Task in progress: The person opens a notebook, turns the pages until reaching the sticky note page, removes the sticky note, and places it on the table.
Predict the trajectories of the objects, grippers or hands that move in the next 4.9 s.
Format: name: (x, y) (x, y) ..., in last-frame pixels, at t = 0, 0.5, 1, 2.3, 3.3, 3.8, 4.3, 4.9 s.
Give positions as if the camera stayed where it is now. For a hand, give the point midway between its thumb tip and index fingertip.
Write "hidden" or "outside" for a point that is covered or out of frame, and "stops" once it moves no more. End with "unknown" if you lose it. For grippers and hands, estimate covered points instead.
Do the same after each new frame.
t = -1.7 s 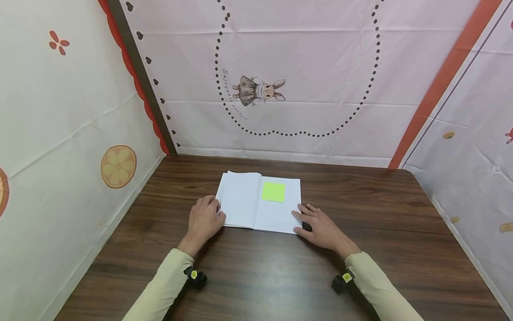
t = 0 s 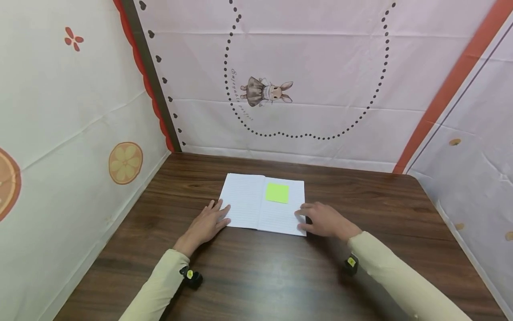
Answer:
neon green sticky note: (277, 193) (277, 193) (276, 192) (275, 189) (286, 177) (318, 188) (321, 201) (321, 201)
right hand: (294, 221) (282, 201) (277, 200) (279, 195) (291, 182) (323, 194) (327, 206) (325, 210)

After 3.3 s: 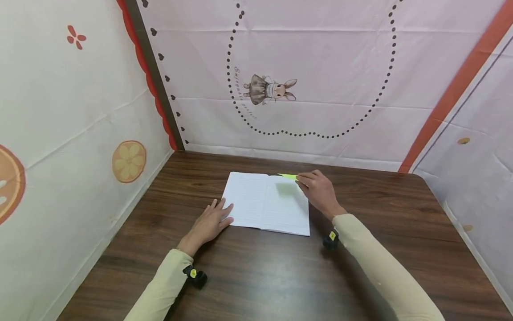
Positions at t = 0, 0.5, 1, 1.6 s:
neon green sticky note: (289, 177) (322, 188) (324, 201) (325, 201)
right hand: (294, 181) (327, 193) (331, 206) (329, 210)

